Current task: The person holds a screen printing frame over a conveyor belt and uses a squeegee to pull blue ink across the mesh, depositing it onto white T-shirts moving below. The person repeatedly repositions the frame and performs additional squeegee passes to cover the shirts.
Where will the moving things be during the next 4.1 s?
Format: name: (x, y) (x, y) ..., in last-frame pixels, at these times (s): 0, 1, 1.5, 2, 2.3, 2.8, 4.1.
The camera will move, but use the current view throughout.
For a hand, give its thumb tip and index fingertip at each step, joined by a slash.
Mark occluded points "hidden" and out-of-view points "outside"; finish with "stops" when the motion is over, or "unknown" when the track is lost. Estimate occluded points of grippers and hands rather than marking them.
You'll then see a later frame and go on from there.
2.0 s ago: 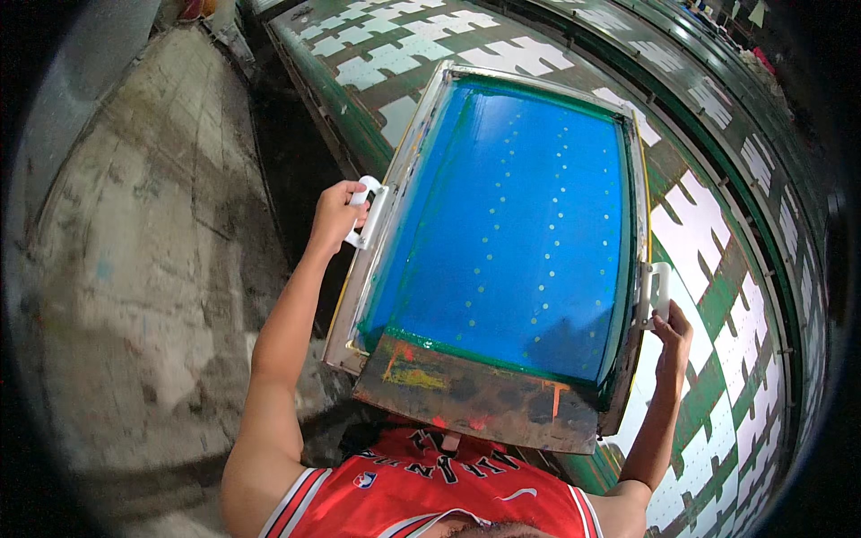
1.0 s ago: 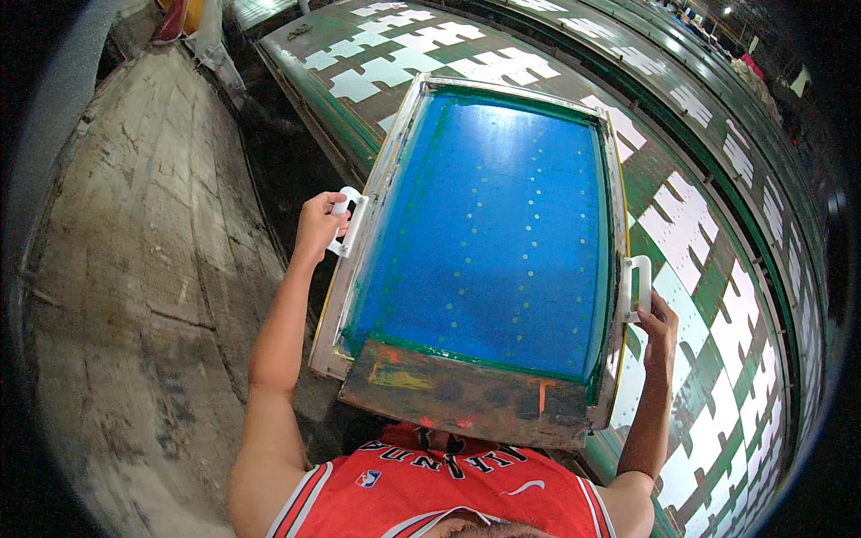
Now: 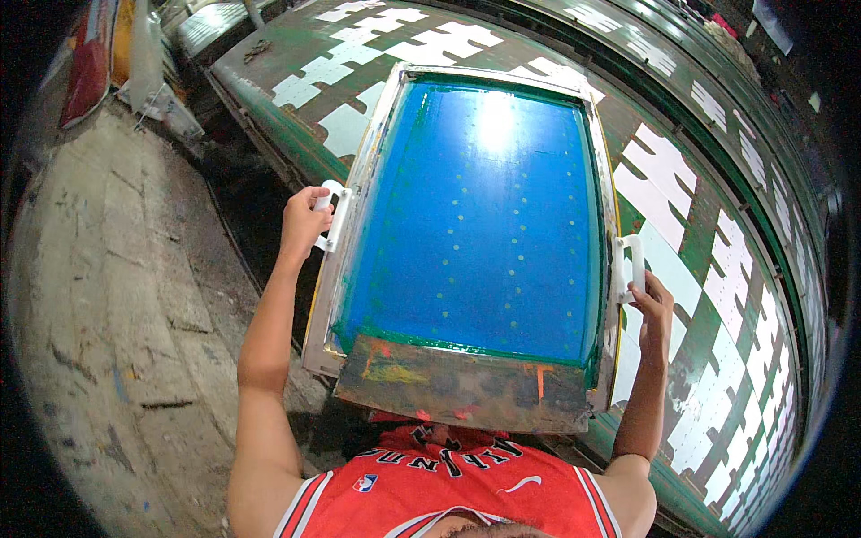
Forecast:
screen printing frame with blue mesh: (474, 231) (403, 174) (424, 193) (434, 205) (437, 208) (435, 210) (421, 209)
paint-stained wooden squeegee: (464, 385) (313, 253) (314, 226) (316, 228) (317, 228) (315, 226) (306, 230)
left hand: (329, 211)/(328, 194) (345, 118)/(358, 108) (396, 104)/(412, 98) (410, 111)/(426, 109) (416, 113)/(432, 112) (418, 114)/(433, 112) (404, 118)/(420, 117)
right hand: (638, 290)/(637, 270) (468, 290)/(488, 291) (435, 315)/(451, 318) (426, 327)/(445, 335) (421, 334)/(444, 345) (417, 335)/(434, 344) (412, 338)/(433, 345)

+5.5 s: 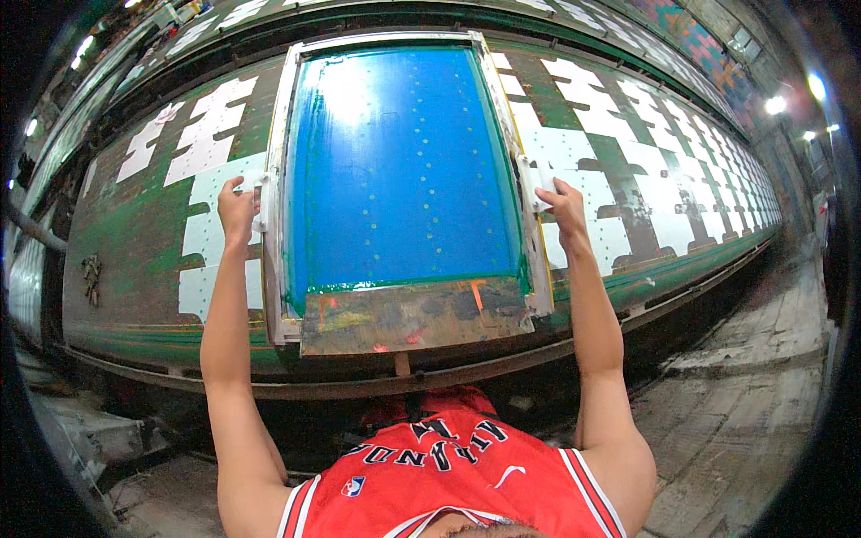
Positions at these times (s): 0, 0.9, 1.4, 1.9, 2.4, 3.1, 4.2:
screen printing frame with blue mesh: (401, 182) (400, 210) (408, 224) (408, 226) (412, 225) stops
paint-stained wooden squeegee: (414, 317) (414, 341) (428, 353) (430, 354) (434, 351) (430, 338) (441, 327)
left hand: (250, 193)/(242, 178) (268, 227)/(262, 215) (277, 245)/(272, 234) (278, 249)/(271, 238) (287, 252)/(287, 247) (293, 250)/(286, 231) (295, 238)/(286, 215)
right hand: (538, 189)/(542, 181) (524, 225)/(527, 221) (532, 235)/(535, 232) (534, 238)/(538, 231) (538, 247)/(548, 234) (459, 356)/(452, 335) (449, 329)/(449, 322)

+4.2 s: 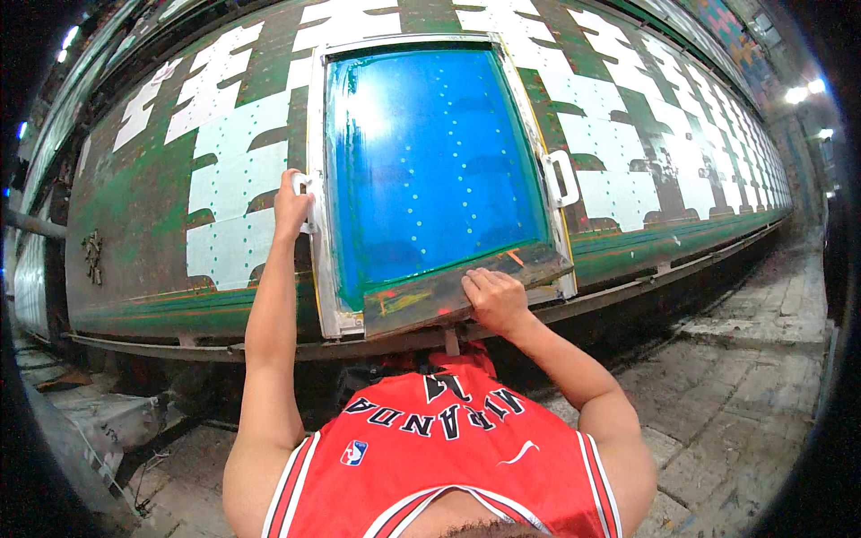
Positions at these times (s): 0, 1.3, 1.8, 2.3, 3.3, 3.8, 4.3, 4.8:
screen printing frame with blue mesh: (433, 178) (433, 201) (432, 202) (439, 198) (428, 179) (416, 182) (416, 185) (413, 170)
paint-stained wooden squeegee: (464, 291) (433, 87) (431, 72) (444, 127) (451, 313) (424, 311) (423, 317) (415, 319)
left hand: (309, 196)/(298, 173) (316, 240)/(299, 215) (315, 244)/(297, 218) (318, 230)/(300, 204) (306, 198)/(289, 183) (292, 204)/(278, 201) (283, 211)/(270, 207) (260, 193)/(248, 191)
right hand: (473, 293)/(472, 286) (442, 89)/(442, 87) (441, 73)/(443, 69) (459, 127)/(459, 125) (468, 339)/(457, 306) (551, 219)/(564, 201) (534, 213)/(545, 197) (540, 210)/(542, 193)

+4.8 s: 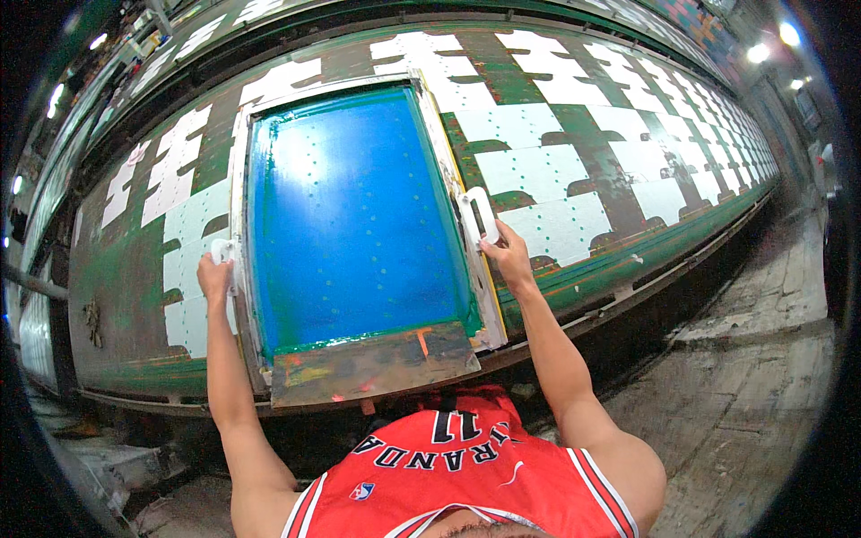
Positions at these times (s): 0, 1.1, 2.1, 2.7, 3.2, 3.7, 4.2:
screen printing frame with blue mesh: (354, 226) (365, 212) (363, 200) (369, 197) (364, 206) stops
paint-stained wooden squeegee: (374, 366) (391, 368) (421, 344) (433, 341) (424, 353) (428, 352) (434, 356)
left hand: (230, 261)/(220, 260) (228, 258)/(221, 257) (237, 260)/(228, 258) (233, 276)/(229, 274) (239, 270)/(236, 273) (241, 277)/(236, 279) (243, 284)/(239, 287)
right hand: (483, 244)/(485, 225) (503, 235)/(513, 210) (504, 194)/(515, 177) (511, 186)/(502, 181) (505, 157)/(506, 152) (501, 147)/(502, 148) (479, 112)/(480, 113)

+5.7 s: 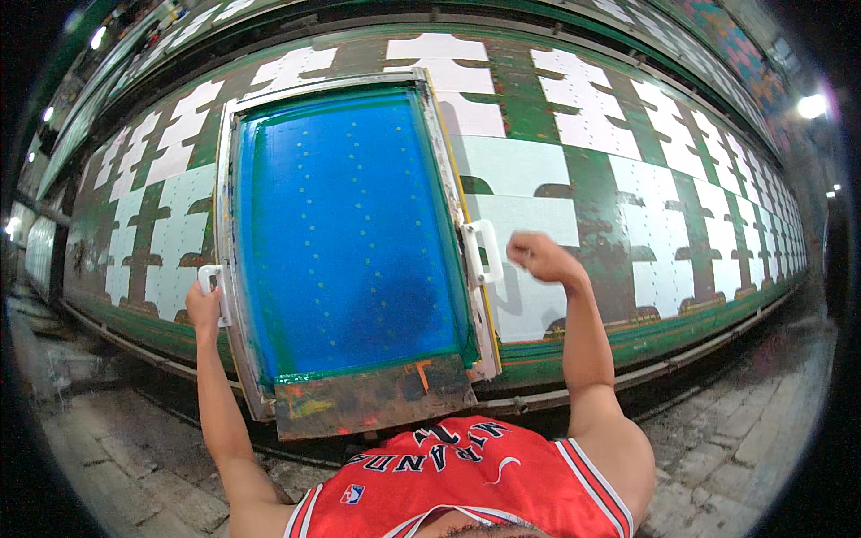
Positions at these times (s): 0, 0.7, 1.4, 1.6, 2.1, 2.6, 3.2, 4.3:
paint-stained wooden squeegee: (374, 398) (367, 380) (368, 387) (369, 388) (369, 381) (368, 380) (367, 393) (367, 379)
left hand: (217, 290)/(213, 290) (210, 269)/(207, 268) (211, 273)/(206, 272) (213, 276)/(208, 275) (209, 277)/(205, 278) (208, 276)/(201, 277) (207, 284)/(201, 281) (210, 270)/(205, 269)
right hand: (510, 256)/(511, 257) (468, 417)/(476, 406) (495, 282)/(494, 276) (494, 283)/(493, 280) (493, 413)/(497, 410) (484, 425)/(479, 419) (495, 284)/(496, 279) (460, 456)/(467, 445)

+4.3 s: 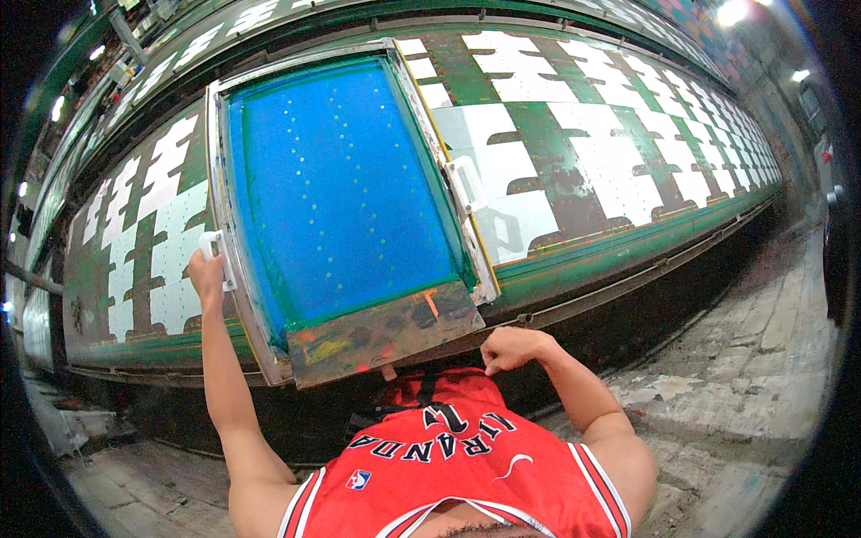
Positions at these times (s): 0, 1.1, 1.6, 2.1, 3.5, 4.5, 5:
screen printing frame with blue mesh: (340, 199) (341, 187) (350, 197) (356, 199) (365, 208) (361, 210) (373, 203)
paint-stained wooden squeegee: (385, 335) (375, 338) (381, 333) (385, 336) (388, 336) (365, 314) (390, 298)
left hand: (220, 256)/(214, 257) (208, 239)/(204, 240) (237, 242)/(233, 241) (243, 247)/(239, 247) (259, 245)/(250, 246) (256, 245)/(248, 218) (272, 233)/(266, 208)
right hand: (493, 378)/(496, 367) (495, 187)/(493, 190) (499, 195)/(498, 200) (505, 206)/(504, 211) (511, 209)/(513, 209) (375, 325)/(373, 312) (404, 304)/(403, 296)

